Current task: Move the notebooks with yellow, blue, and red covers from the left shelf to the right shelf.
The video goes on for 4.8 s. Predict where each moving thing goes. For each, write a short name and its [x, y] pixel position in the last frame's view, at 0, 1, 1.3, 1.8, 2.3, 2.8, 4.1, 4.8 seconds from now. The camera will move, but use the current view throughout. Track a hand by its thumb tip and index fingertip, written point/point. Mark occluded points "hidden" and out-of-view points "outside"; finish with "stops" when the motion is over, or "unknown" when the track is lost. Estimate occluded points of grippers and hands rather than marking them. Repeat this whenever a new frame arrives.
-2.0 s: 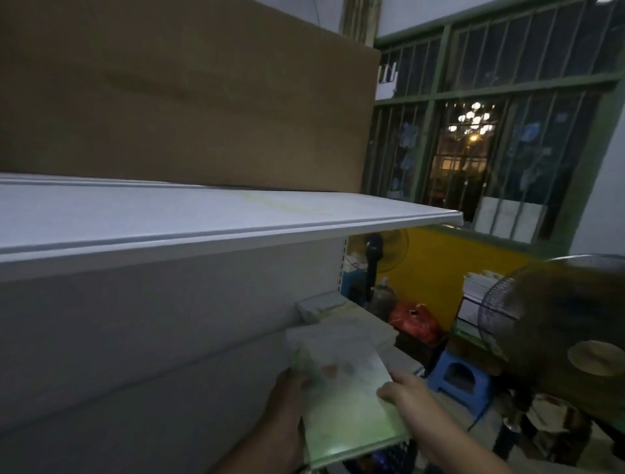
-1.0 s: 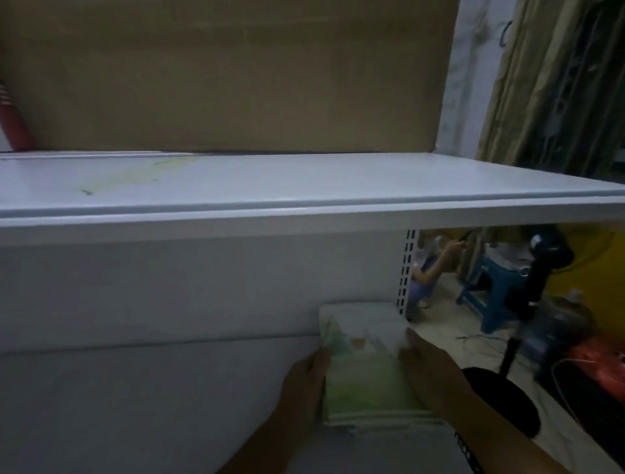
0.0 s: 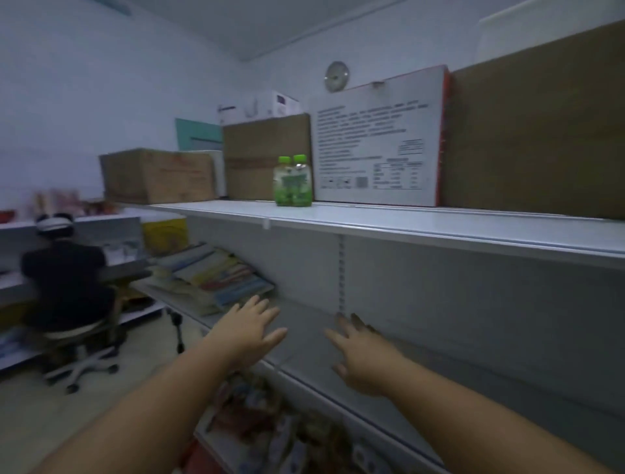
white notebook with yellow stripe: hidden [207, 269] [207, 269] [178, 255] [142, 261] [143, 259] hidden hidden
white notebook with blue stripe: hidden [185, 257] [185, 257] [185, 257] [185, 257] [179, 250] [166, 260] [149, 288]
white notebook with yellow stripe: hidden hidden hidden hidden [203, 261] [203, 261] [190, 248] [168, 268]
left hand: [286, 327]/[279, 303] [155, 289]/[149, 287] [158, 274]/[160, 272] [147, 250]/[160, 258] [130, 259]/[132, 252] [129, 253]/[136, 243] [150, 252]/[157, 246] [153, 254]/[159, 249]
right hand: [330, 359]/[324, 322] [181, 304]/[182, 295] [184, 276]/[191, 264] [165, 262]/[163, 256] [168, 260]/[173, 247] [163, 246]/[168, 241] [171, 243]/[172, 255] [163, 261]/[170, 252]

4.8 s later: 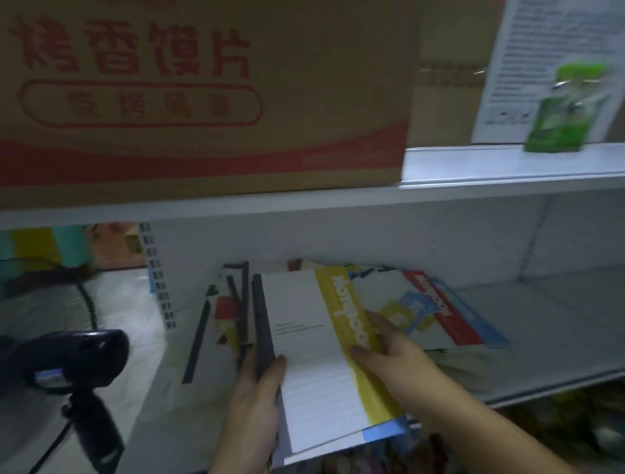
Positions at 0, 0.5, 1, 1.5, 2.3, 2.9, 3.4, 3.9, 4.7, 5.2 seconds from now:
white notebook with yellow stripe: [322, 357] [570, 364] outside outside outside outside outside outside hidden hidden
left hand: [281, 351]/[276, 328] [538, 336]/[528, 322] outside outside outside outside outside outside outside/[570, 375] [462, 391]/[418, 381]
right hand: [348, 346]/[346, 314] [618, 376]/[600, 344] outside outside outside outside outside outside outside/[604, 375] [435, 365]/[398, 345]

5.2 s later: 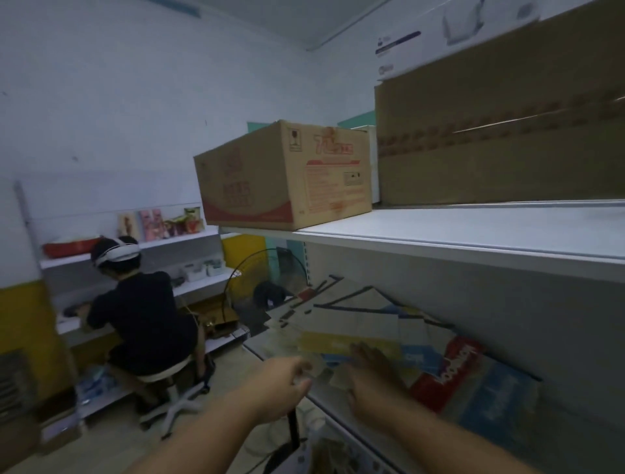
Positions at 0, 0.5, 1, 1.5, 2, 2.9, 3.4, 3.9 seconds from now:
white notebook with yellow stripe: [352, 334] [338, 330] [284, 316] [278, 315] [261, 345] [325, 395] hidden hidden
white notebook with blue stripe: [415, 344] [415, 344] [415, 344] [389, 332] [281, 315] hidden hidden hidden
white notebook with blue stripe: hidden hidden hidden [320, 311] [320, 304] [334, 340] hidden hidden
left hand: [315, 375]/[314, 362] [283, 332]/[287, 342] [275, 319]/[292, 325] [266, 310]/[274, 311] [252, 305]/[258, 311] [336, 330]/[341, 341] outside unknown
right hand: [350, 379]/[342, 352] [314, 342]/[318, 339] [271, 331]/[277, 320] [334, 325]/[336, 322] [301, 322]/[320, 299] [331, 367]/[354, 342] unknown

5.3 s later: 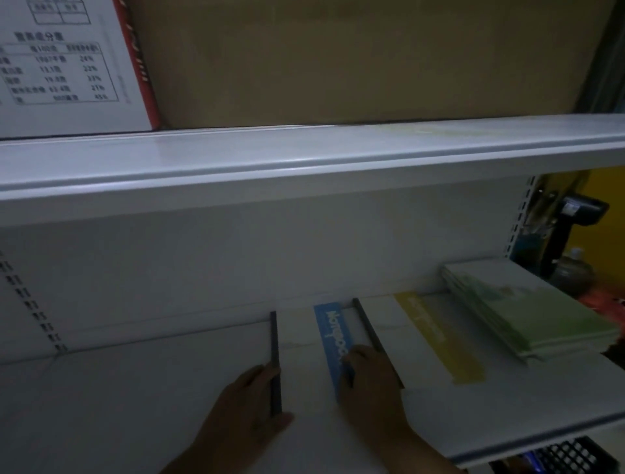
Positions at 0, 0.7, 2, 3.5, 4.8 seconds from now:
left hand: [302, 415]/[282, 355] [67, 418]/[82, 367] unknown
right hand: [347, 378]/[343, 377] [165, 423]/[168, 368] outside outside unknown

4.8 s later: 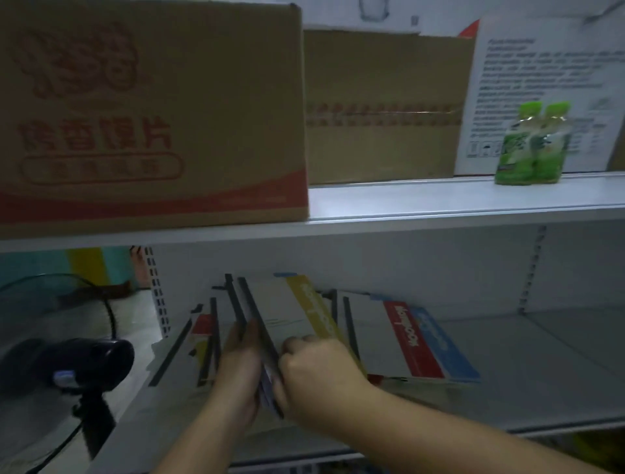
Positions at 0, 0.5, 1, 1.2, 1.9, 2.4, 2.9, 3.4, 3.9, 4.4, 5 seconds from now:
white notebook with yellow stripe: [298, 327] [499, 372] outside outside outside outside outside outside stops
left hand: [254, 314]/[267, 313] [478, 332]/[487, 346] outside outside outside outside outside outside outside/[574, 400] [452, 411]/[422, 413] [344, 354]/[372, 374]
right hand: [275, 390]/[303, 399] [545, 374]/[531, 352] outside outside outside outside outside outside outside [431, 373]/[398, 353] [398, 355]/[373, 338]

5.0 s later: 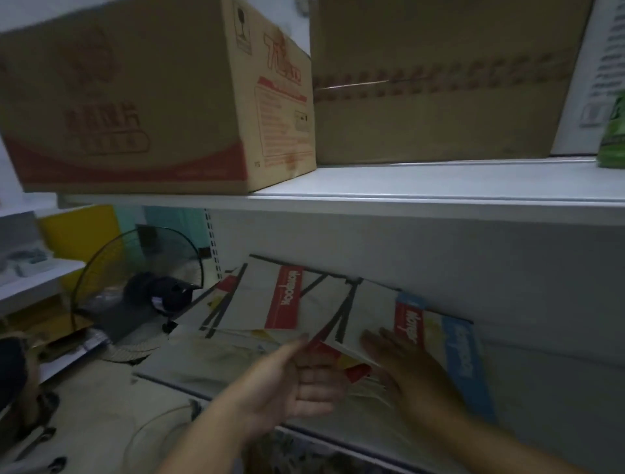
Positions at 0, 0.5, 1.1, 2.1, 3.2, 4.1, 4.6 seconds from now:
white notebook with red stripe: [376, 332] [280, 320] [222, 336] hidden hidden hidden hidden
white notebook with blue stripe: [400, 299] [373, 320] [256, 299] [191, 330] hidden hidden hidden
white notebook with red stripe: [266, 296] [266, 296] [266, 296] [288, 288] outside outside outside
left hand: [310, 338]/[337, 367] [257, 332]/[263, 313] [231, 301]/[246, 312] [162, 330]/[168, 324] outside outside outside
right hand: [369, 356]/[356, 332] [330, 351]/[352, 315] [245, 331]/[242, 332] [320, 297]/[313, 286] unknown

